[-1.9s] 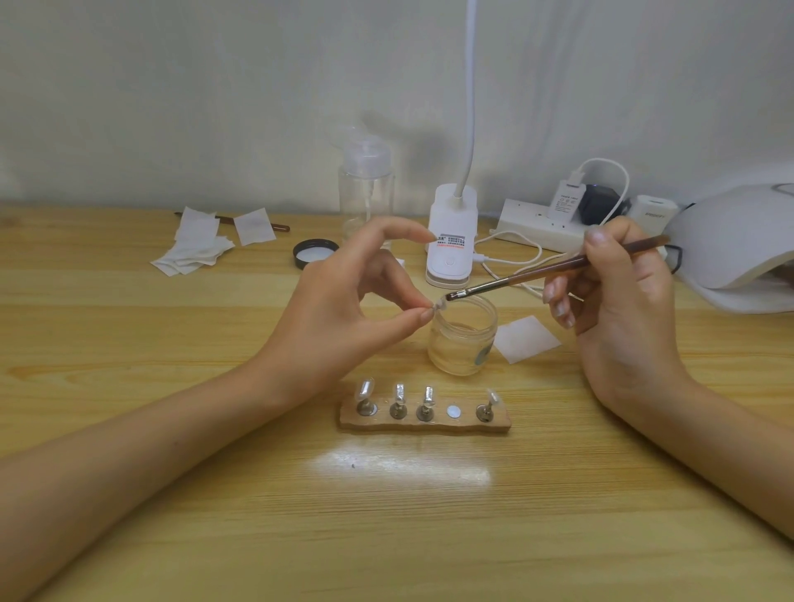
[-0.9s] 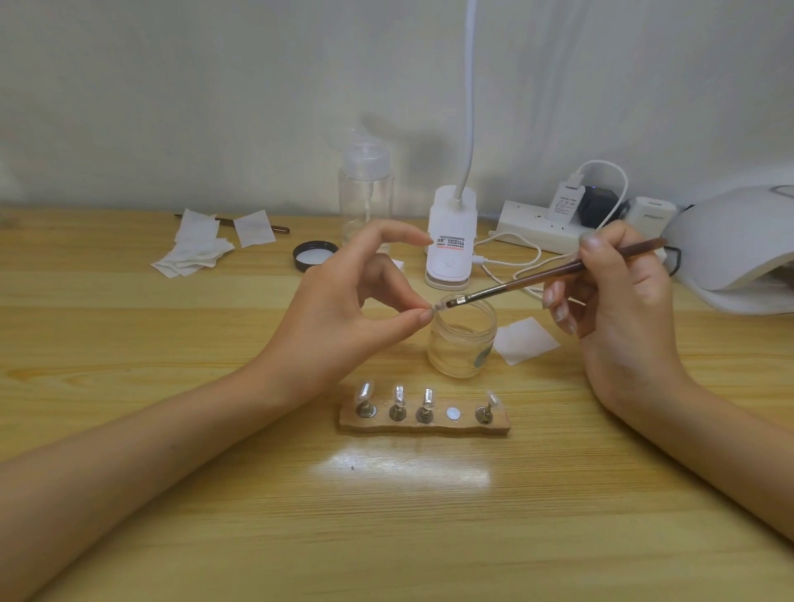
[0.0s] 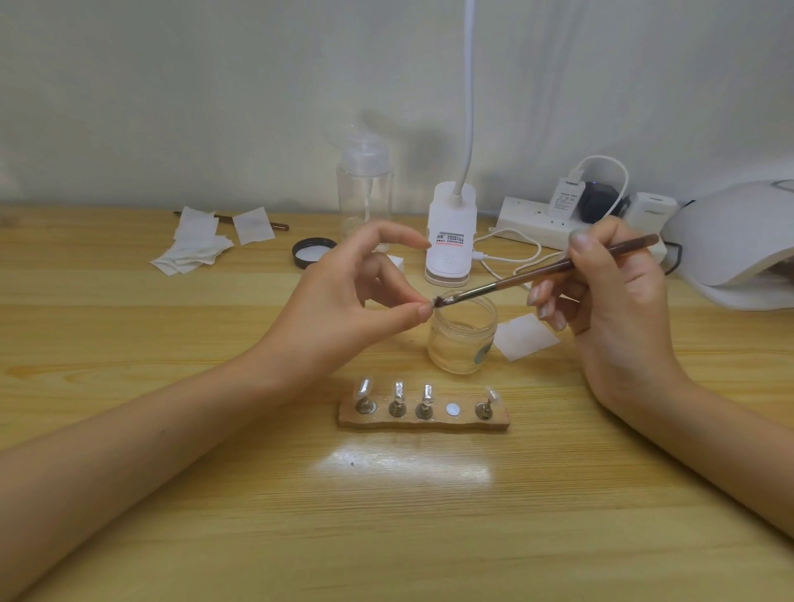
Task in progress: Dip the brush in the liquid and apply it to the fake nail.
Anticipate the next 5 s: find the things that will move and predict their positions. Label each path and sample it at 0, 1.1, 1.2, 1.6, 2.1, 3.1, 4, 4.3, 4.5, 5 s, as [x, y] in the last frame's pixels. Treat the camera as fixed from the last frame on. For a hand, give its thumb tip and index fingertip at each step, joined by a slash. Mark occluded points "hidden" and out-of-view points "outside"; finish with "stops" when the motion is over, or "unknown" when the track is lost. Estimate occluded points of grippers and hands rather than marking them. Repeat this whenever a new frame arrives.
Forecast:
fake nail on metal stand: [435, 304] [436, 304] [435, 304] [439, 304] [439, 306] [438, 306] [437, 309] [419, 263] [424, 258] [488, 391]
left hand: [436, 307]/[433, 242] [432, 306]/[433, 247] [432, 306]/[434, 248] [433, 307]/[439, 234] [430, 306]/[439, 236] [430, 304]/[439, 240] [432, 310]/[441, 242] [422, 272]/[409, 193] [433, 269]/[411, 172] [494, 388]/[523, 269]

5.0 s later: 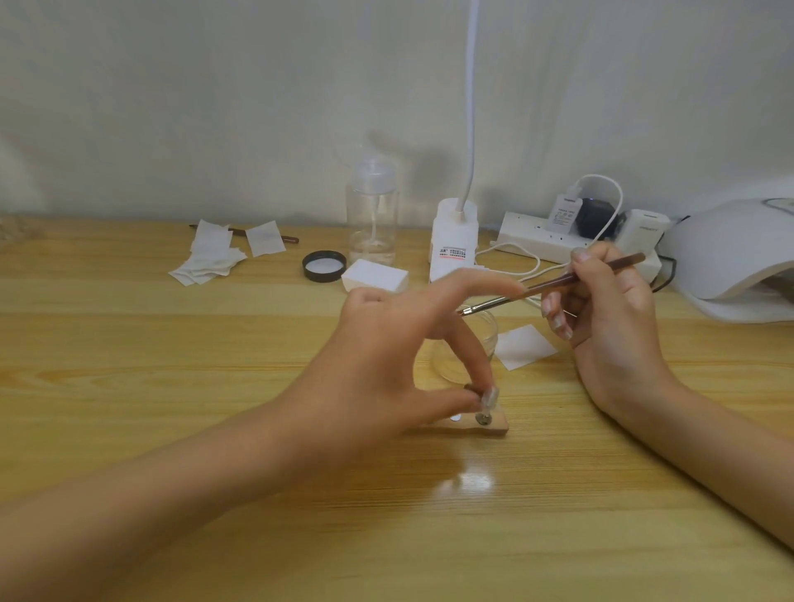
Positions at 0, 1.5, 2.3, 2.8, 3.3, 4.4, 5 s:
brown-handled nail brush: [551, 285] [546, 285] [550, 285] [550, 284] [535, 289] [544, 284] [546, 288]
fake nail on metal stand: [488, 397] hidden hidden [458, 406] stops
fake nail on metal stand: [485, 415] [490, 405] [511, 349] [433, 307] [435, 321] stops
left hand: [493, 395]/[519, 285] [503, 411]/[540, 334] [509, 346]/[572, 249] [437, 312]/[428, 245] [435, 320]/[428, 245] [436, 316]/[432, 246] [439, 323]/[427, 255]
right hand: [572, 247]/[582, 272] [570, 250]/[576, 274] [572, 248]/[579, 272] [578, 249]/[584, 272] [561, 248]/[566, 277] [568, 247]/[575, 274] [569, 250]/[577, 275]

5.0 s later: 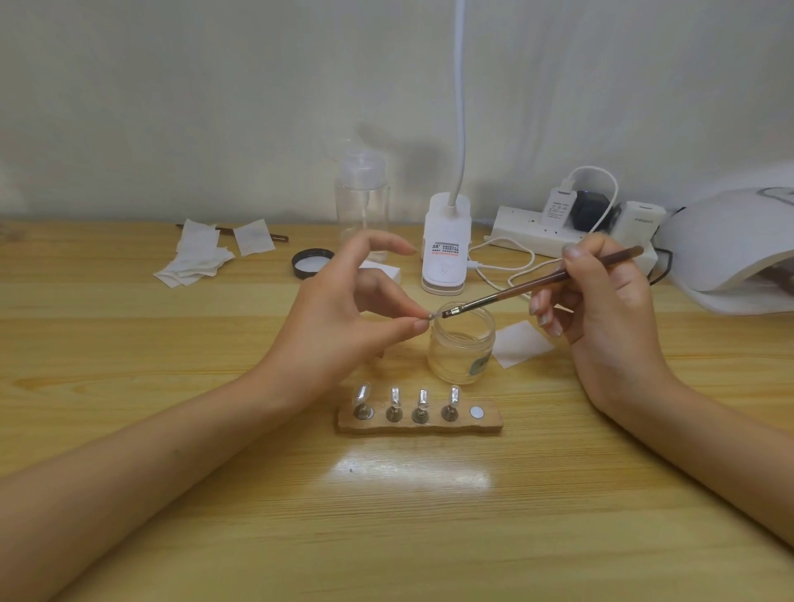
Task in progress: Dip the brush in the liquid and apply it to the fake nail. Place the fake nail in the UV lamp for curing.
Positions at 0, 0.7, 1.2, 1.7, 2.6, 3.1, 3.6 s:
brown-handled nail brush: [541, 283] [571, 336] [617, 378] stops
fake nail on metal stand: [433, 317] [430, 302] [459, 307] [498, 314] [455, 405] [455, 405] hidden
left hand: [431, 321]/[418, 251] [446, 301]/[421, 213] [456, 324]/[427, 156] [415, 218]/[387, 146] unknown
right hand: [563, 244]/[572, 269] [608, 360]/[580, 350] [519, 306]/[519, 190] [480, 317]/[504, 185] unknown

